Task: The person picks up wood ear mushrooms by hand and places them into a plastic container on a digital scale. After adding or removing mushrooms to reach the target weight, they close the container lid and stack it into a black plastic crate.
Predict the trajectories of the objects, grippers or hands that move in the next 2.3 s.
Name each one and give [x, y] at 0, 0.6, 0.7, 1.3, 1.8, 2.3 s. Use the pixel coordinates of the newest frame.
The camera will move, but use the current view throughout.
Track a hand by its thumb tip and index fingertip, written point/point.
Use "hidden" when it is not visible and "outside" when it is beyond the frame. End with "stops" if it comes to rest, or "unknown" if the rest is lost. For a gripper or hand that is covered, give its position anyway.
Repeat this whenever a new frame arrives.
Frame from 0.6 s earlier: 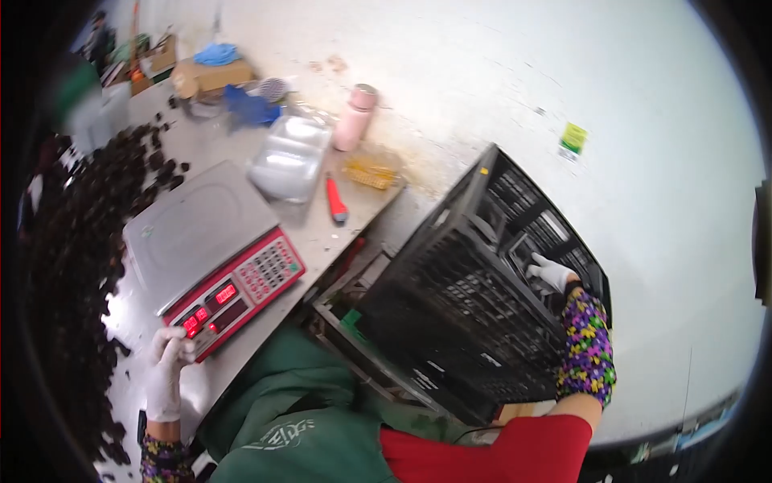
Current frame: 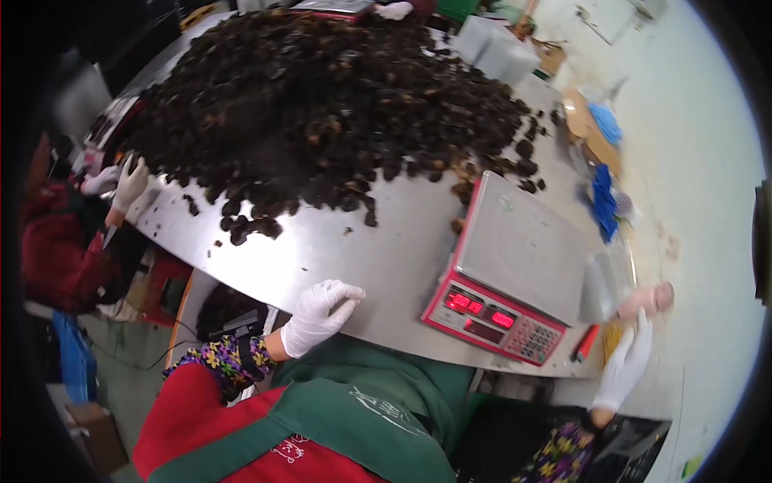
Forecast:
empty clear plastic clamshell container: [607, 280] [607, 273] [608, 272] [607, 276] [601, 240] [509, 244]
left hand: [350, 299]/[356, 296] [314, 287]/[315, 273] [314, 286]/[315, 269] [351, 272]/[342, 231] [373, 298]/[385, 265] [381, 204]/[382, 183]
right hand: [630, 335]/[640, 316] [600, 300]/[603, 303] [600, 300]/[603, 304] [600, 309]/[604, 309] [610, 287]/[611, 285] [401, 338]/[404, 315]

